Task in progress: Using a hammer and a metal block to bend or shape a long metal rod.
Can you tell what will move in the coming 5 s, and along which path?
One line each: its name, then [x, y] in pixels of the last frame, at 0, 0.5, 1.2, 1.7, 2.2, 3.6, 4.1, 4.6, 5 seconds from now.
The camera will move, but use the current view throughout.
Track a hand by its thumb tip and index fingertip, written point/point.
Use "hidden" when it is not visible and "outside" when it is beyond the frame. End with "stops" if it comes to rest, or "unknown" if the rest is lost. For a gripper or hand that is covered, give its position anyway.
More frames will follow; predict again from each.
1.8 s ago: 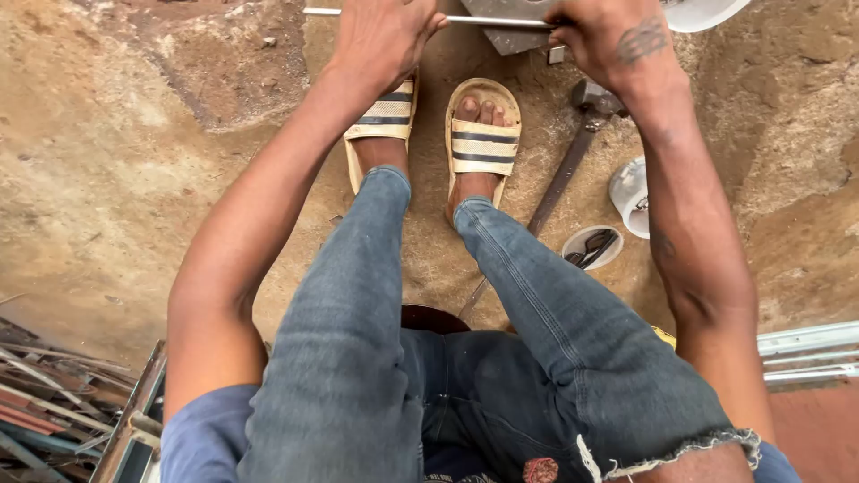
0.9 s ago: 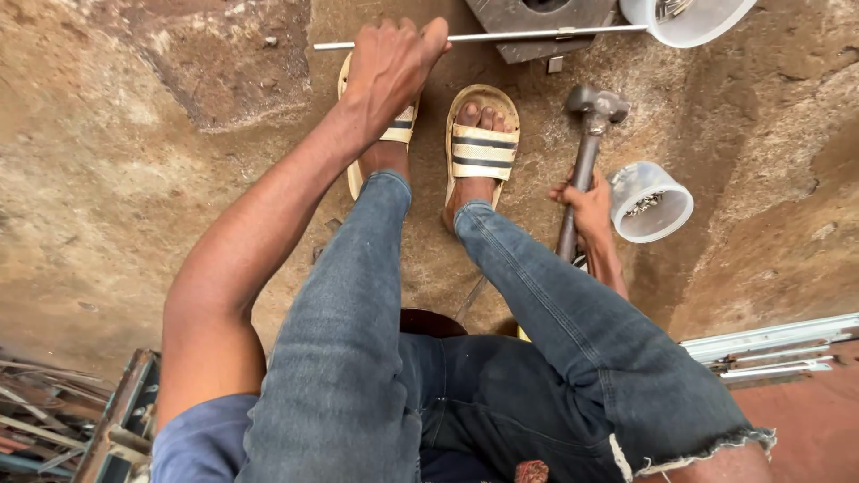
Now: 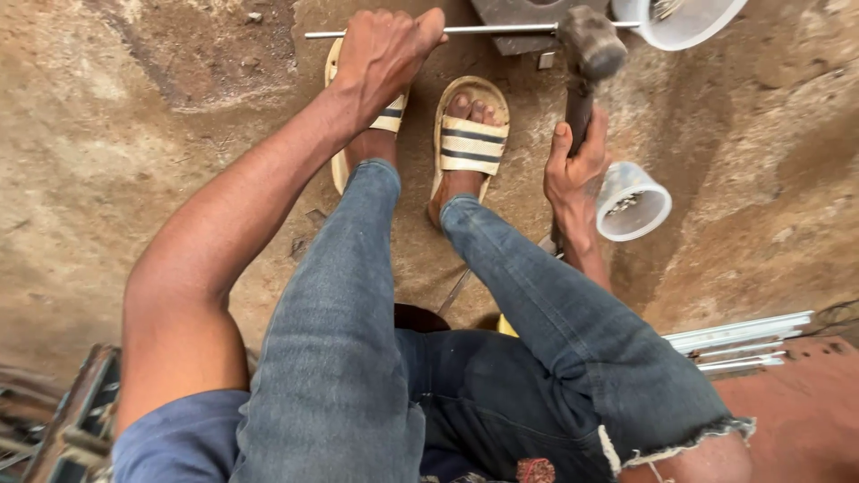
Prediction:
short sledge hammer: [580, 107] [586, 108] [595, 107] [610, 115] [618, 116] [578, 103] [595, 105] [590, 106] [591, 111]
small metal sleeve: [561, 25] [568, 12] [563, 30] [561, 23] [561, 27] hidden [564, 11] stops
left hand: [445, 34]/[413, 33] [443, 23]/[416, 13] [450, 32]/[420, 36] [450, 33]/[418, 37] [452, 32]/[414, 29] [458, 31]/[404, 49] [458, 30]/[408, 52] [457, 25]/[424, 17] [455, 14]/[441, 8]
right hand: [569, 123]/[584, 109] [570, 120]/[578, 116] [579, 125]/[586, 117] [592, 144]/[597, 129] [597, 141]/[602, 128] [567, 119]/[574, 109] [573, 124]/[578, 120] [575, 127]/[578, 120] [576, 133]/[578, 125]

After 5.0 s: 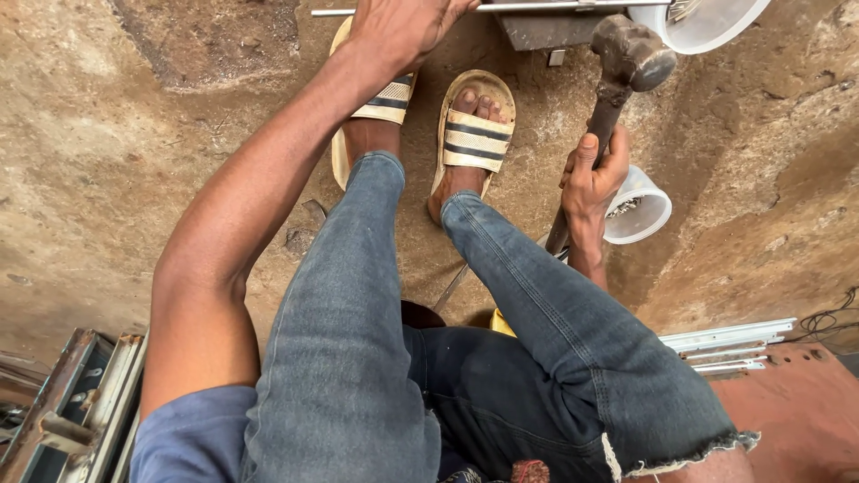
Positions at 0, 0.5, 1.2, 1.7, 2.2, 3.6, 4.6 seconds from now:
long thin metal rod: [491, 8] [494, 33] [491, 24] [492, 23] [498, 23] [491, 23] [492, 41]
short sledge hammer: [607, 114] [608, 113] [605, 107] [660, 118] [653, 113] [616, 104] [626, 127]
small metal sleeve: [585, 4] [579, 20] [580, 11] [583, 7] [586, 12] [580, 7] [575, 29]
left hand: [473, 3]/outside [468, 19]/[426, 59] [477, 24]/[444, 45] [483, 31]/[443, 41] [483, 33]/[443, 44] [475, 26]/[433, 51] [477, 40]/[435, 67]
right hand: [588, 135]/[588, 126] [589, 137]/[592, 126] [587, 127]/[593, 116] [616, 144]/[626, 118] [625, 145]/[629, 127] [590, 125]/[593, 118] [599, 152]/[602, 135]

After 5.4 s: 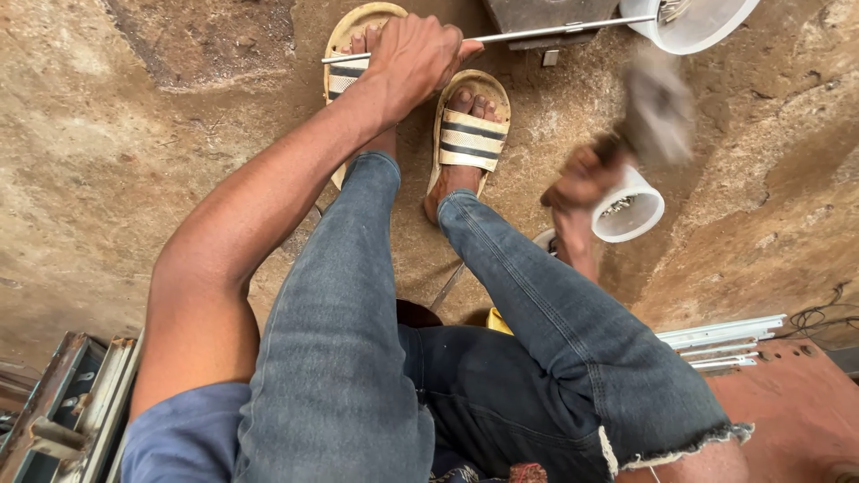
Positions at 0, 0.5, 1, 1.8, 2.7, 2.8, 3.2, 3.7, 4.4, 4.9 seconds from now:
long thin metal rod: [490, 39] [489, 40] [492, 38] [489, 38] [491, 46] [488, 48] [487, 41] [481, 22] [482, 25] [477, 17]
short sledge hammer: [624, 138] [643, 153] [585, 109] [654, 154] [614, 126] [605, 119] [613, 151] [587, 130] [604, 98] [630, 96]
left hand: [479, 49]/[431, 66] [477, 41]/[428, 70] [479, 39]/[429, 75] [478, 37]/[431, 61] [471, 38]/[429, 83] [473, 38]/[427, 83] [472, 34]/[434, 74] [466, 20]/[456, 28] [463, 21]/[456, 32] [462, 18]/[456, 15]
right hand: [606, 151]/[611, 134] [612, 172]/[626, 142] [570, 131]/[572, 124] [610, 161]/[616, 136] [592, 148]/[603, 124] [585, 144]/[593, 127] [588, 159]/[589, 144] [569, 153]/[573, 143] [585, 121]/[587, 114] [607, 119]/[612, 104]

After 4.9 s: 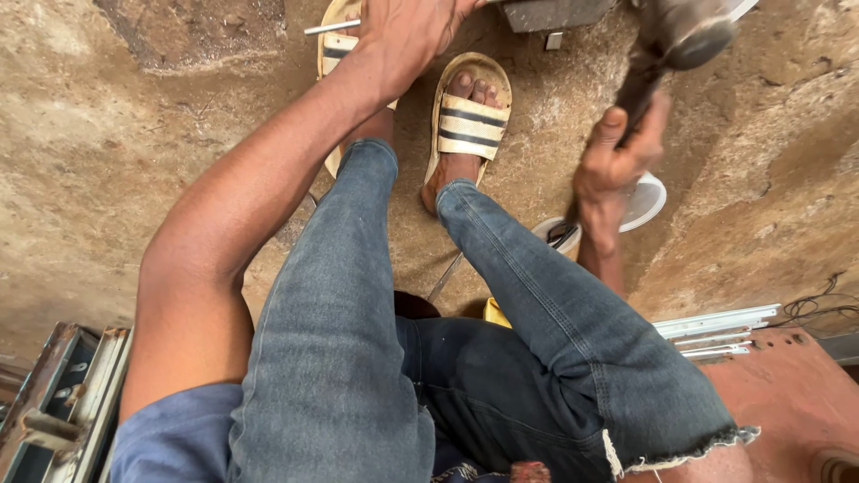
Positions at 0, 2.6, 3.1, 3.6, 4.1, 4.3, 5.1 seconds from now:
long thin metal rod: [481, 3] outside outside outside outside outside outside
short sledge hammer: [640, 87] [752, 162] stops
left hand: [466, 4]/[459, 0] [853, 92]/[752, 7] outside outside outside/[846, 86] outside/[856, 98] outside
right hand: [614, 111]/[618, 95] [785, 15]/[771, 13] outside unknown

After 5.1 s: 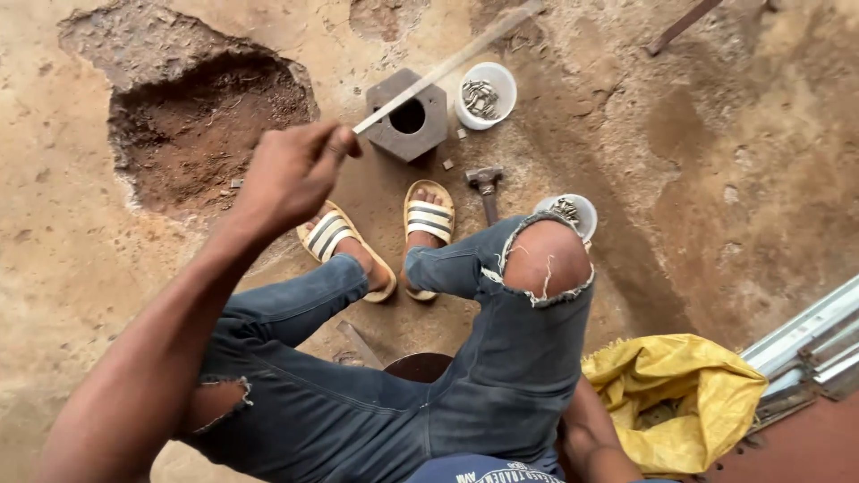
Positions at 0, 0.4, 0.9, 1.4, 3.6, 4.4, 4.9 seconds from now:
long thin metal rod: [396, 103] [401, 47] [503, 115] [498, 150] [363, 148] [371, 179] [360, 187]
left hand: [345, 134]/[354, 155] [382, 67]/[398, 89] [468, 130]/[465, 139] [463, 159]/[451, 171] [346, 157]/[329, 156] [357, 183]/[346, 191] [345, 194]/[337, 202]
right hand: [571, 208]/[579, 202] [522, 199]/[530, 184] [525, 202]/[540, 183] [541, 219]/[562, 197] [524, 152]/[522, 148] [493, 140]/[491, 134] [478, 113]/[475, 107]

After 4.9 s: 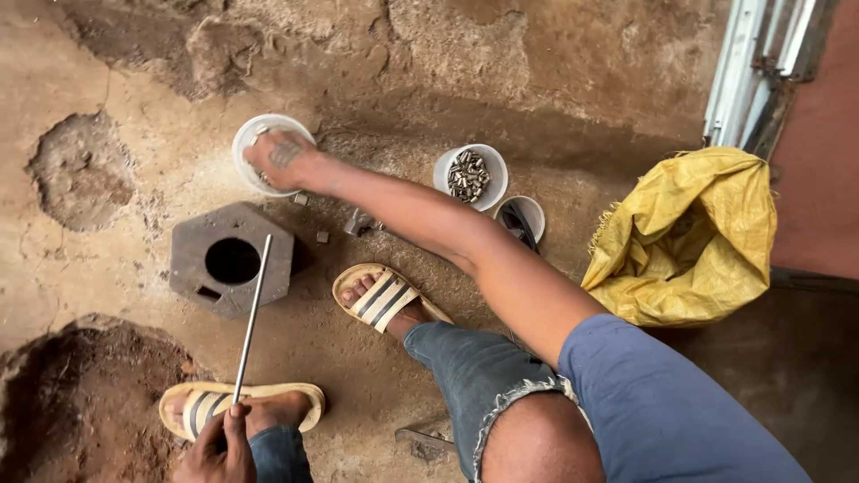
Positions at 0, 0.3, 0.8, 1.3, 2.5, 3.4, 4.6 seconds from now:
long thin metal rod: [242, 376] [243, 382] [276, 380] [273, 380] [294, 320] stops
short sledge hammer: [365, 225] [365, 225] [365, 225] [365, 225] [365, 225] [407, 286] [333, 300]
small metal sleeve: hidden hidden [335, 267] [335, 274] hidden [312, 266] [310, 265]
left hand: [234, 406]/[237, 410] [233, 414]/[240, 411] [263, 405]/[263, 413] [266, 393]/[267, 406] [290, 329]/[286, 338] [286, 328]/[288, 345] [288, 319]/[292, 345]
right hand: [269, 169]/[260, 165] [271, 209]/[266, 201] [339, 259]/[323, 259] [336, 275]/[327, 274] unknown

